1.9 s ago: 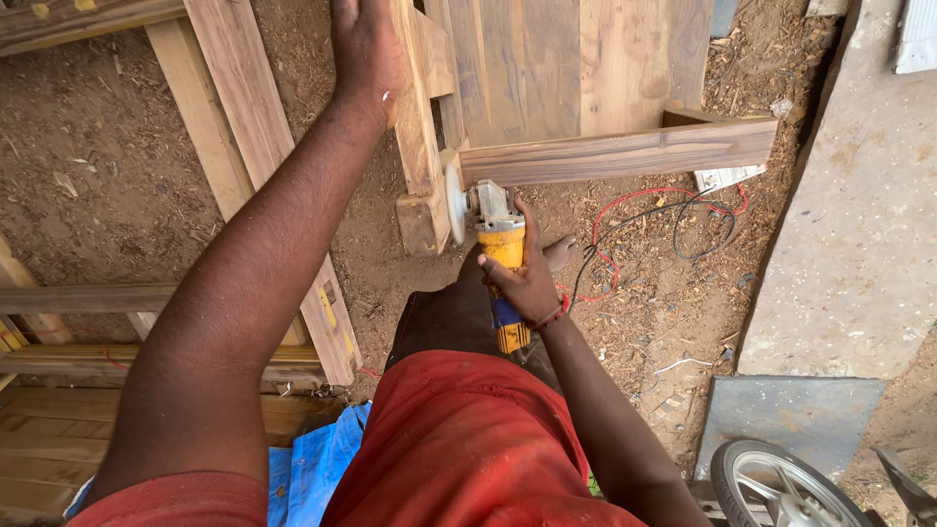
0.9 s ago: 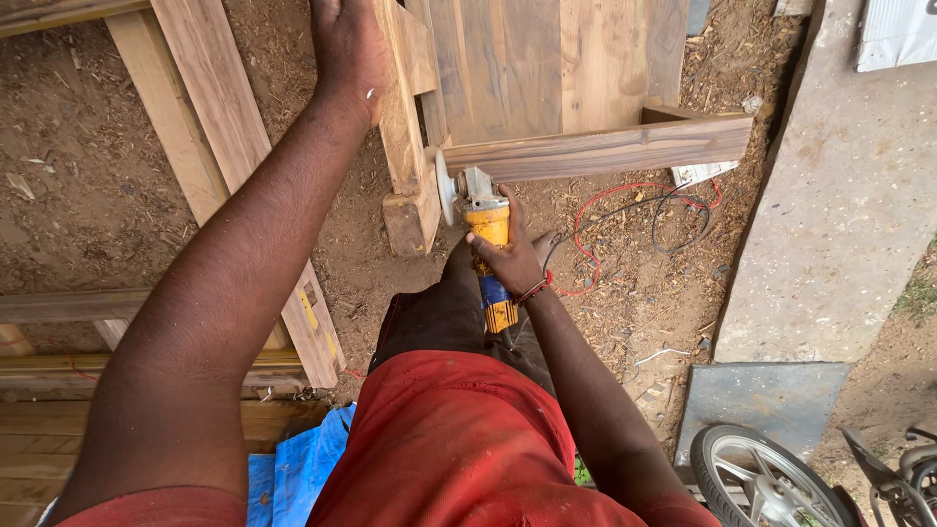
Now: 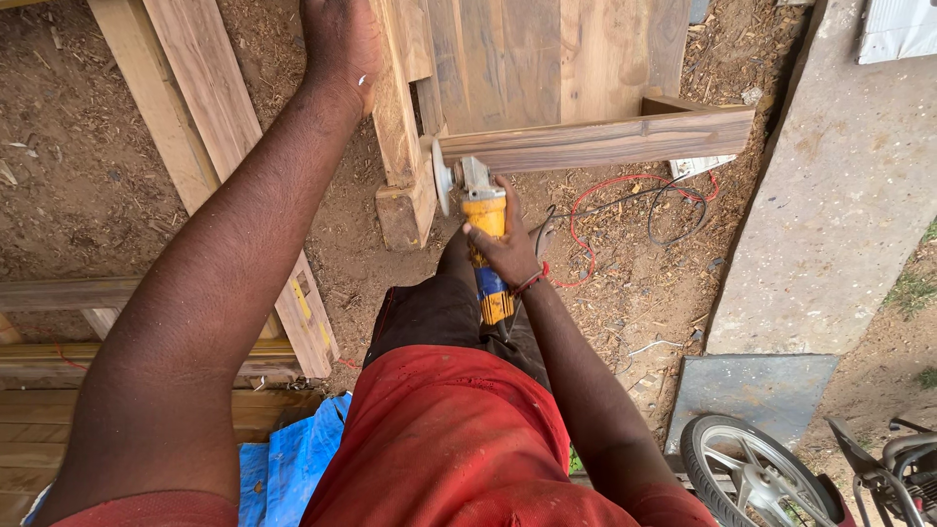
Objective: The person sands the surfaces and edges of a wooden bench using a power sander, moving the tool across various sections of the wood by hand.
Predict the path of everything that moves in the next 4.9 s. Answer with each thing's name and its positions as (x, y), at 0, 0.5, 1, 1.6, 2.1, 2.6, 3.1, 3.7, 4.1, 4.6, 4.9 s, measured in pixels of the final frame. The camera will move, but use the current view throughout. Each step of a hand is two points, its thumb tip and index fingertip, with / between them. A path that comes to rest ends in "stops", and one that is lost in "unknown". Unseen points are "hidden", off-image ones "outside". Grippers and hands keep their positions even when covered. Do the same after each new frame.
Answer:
yellow and blue angle grinder with sanding disc: (485, 222) (481, 200) (500, 268) (509, 247) (509, 252) (514, 265) (513, 275) (494, 238) (498, 312) (496, 285) (495, 283)
right hand: (467, 229)/(500, 178) (463, 208)/(496, 152) (481, 270)/(514, 217) (491, 254)/(523, 189) (487, 263)/(527, 194) (493, 272)/(531, 211) (491, 285)/(531, 210) (468, 252)/(512, 171) (474, 320)/(516, 241) (472, 296)/(511, 226) (472, 294)/(511, 221)

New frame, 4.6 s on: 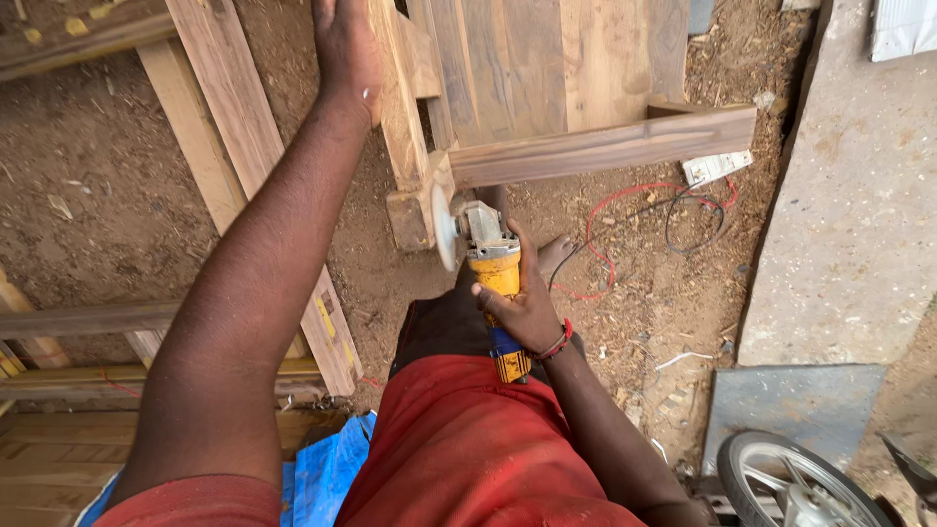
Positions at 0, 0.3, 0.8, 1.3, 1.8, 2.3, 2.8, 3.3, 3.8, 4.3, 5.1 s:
yellow and blue angle grinder with sanding disc: (498, 278) (496, 276) (491, 223) (497, 264) (489, 250) (483, 261) (539, 353) (647, 357) (697, 385) (575, 321) (465, 225)
left hand: outside outside outside outside outside outside (345, 61)/(324, 8) (599, 465)/(584, 388) (663, 461)/(634, 395) (591, 389)/(542, 330) (514, 289)/(442, 246)
right hand: (475, 289)/(511, 222) (475, 286)/(511, 218) (472, 230)/(503, 177) (482, 273)/(508, 223) (470, 257)/(500, 198) (462, 270)/(491, 211) (511, 361)/(562, 287) (626, 361)/(685, 318) (666, 390)/(735, 358) (545, 336)/(560, 323) (460, 223)/(473, 224)

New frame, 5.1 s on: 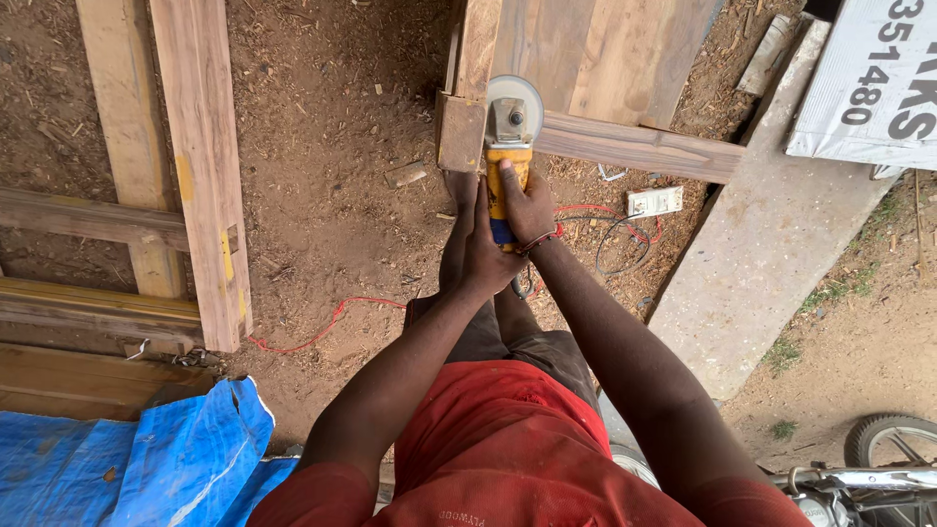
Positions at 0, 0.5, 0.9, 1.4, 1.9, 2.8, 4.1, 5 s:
yellow and blue angle grinder with sanding disc: (508, 167) (523, 200) (566, 209) (598, 212) (713, 231) (774, 256) (931, 386) outside
left hand: (541, 245)/(484, 181) (551, 274)/(496, 210) (577, 282)/(531, 215) (621, 290)/(571, 223) (698, 305)/(680, 230) (727, 324)/(740, 255) (771, 395)/(782, 360) (760, 330)/(748, 296)
right hand: (506, 163)/(505, 172) (524, 199)/(517, 204) (566, 208)/(552, 211) (597, 211)/(583, 219) (720, 228)/(688, 234) (750, 259)/(751, 250) outside/(927, 364) outside

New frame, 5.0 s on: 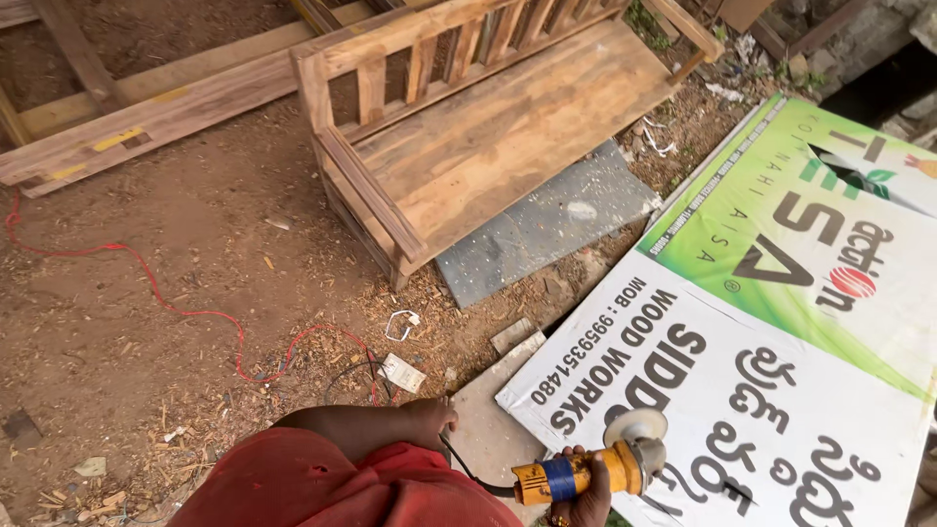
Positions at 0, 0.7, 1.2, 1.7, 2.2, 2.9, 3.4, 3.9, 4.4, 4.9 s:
yellow and blue angle grinder with sanding disc: (603, 471) (585, 381) (507, 250) (446, 163) (386, 167) (422, 142) (515, 169) (454, 149) (434, 201) (514, 179)
left hand: (440, 457)/(448, 430) (452, 429)/(458, 401) (424, 357)/(436, 333) (445, 222)/(427, 185) (416, 194)/(379, 186) (447, 177)/(408, 153) (537, 199)/(502, 168) (491, 168)/(445, 156) (471, 200)/(426, 202) (525, 196)/(497, 181)
right hand: (595, 451)/(589, 449) (574, 369)/(571, 370) (492, 246)/(494, 246) (437, 172)/(441, 171) (370, 178)/(374, 173) (404, 151)/(413, 146) (501, 183)/(510, 181) (443, 164)/(445, 161) (433, 202)/(440, 213) (521, 181)/(512, 195)

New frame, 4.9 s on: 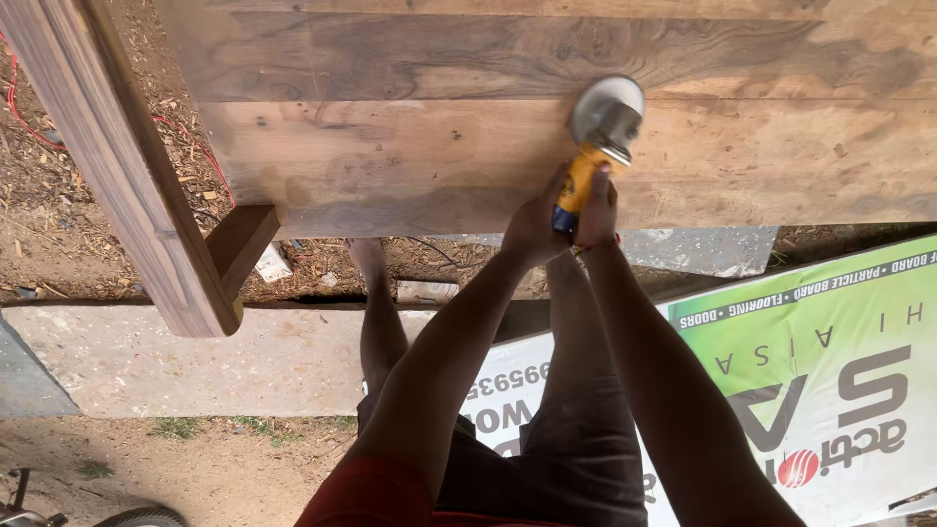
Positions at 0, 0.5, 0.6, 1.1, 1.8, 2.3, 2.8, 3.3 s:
yellow and blue angle grinder with sanding disc: (590, 164) (350, 147) (354, 144) (576, 95) (430, 161) (481, 106) (483, 84) (671, 88)
left hand: (575, 231)/(553, 160) (423, 196)/(350, 162) (427, 189)/(349, 150) (573, 169)/(537, 93) (477, 212)/(414, 170) (493, 191)/(453, 128) (518, 161)/(452, 93) (651, 177)/(633, 86)
right hand: (600, 170)/(573, 165) (342, 147)/(367, 149) (345, 138)/(370, 145) (594, 90)/(558, 99) (430, 164)/(440, 157) (487, 101)/(467, 108) (489, 75)/(477, 90) (705, 88)/(655, 79)

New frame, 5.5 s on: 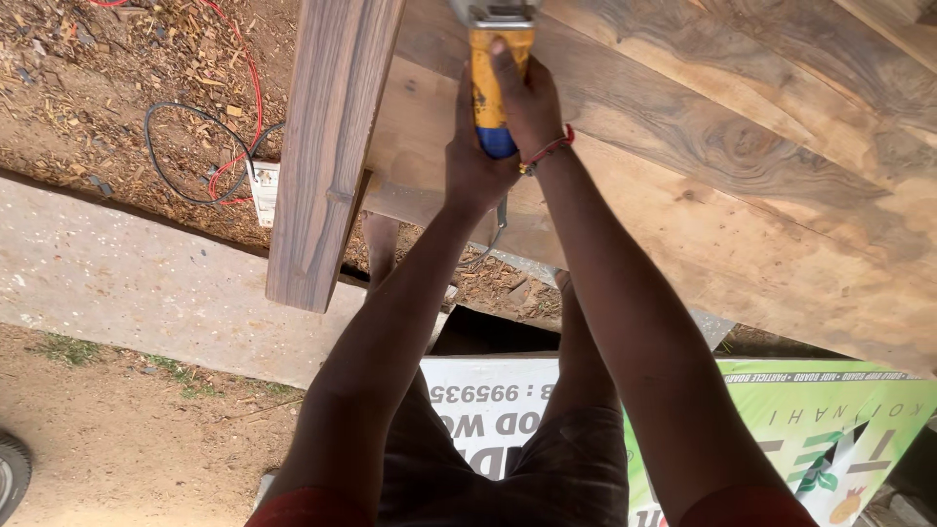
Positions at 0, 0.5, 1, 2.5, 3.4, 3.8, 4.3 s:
yellow and blue angle grinder with sanding disc: (498, 62) (431, 44) (507, 39) (498, 50) (525, 193) (446, 165) (579, 232)
left hand: (523, 144)/(461, 65) (495, 84)/(454, 48) (552, 94)/(494, 18) (547, 124)/(488, 57) (532, 258)/(489, 191) (483, 229)/(431, 177) (574, 286)/(552, 221)

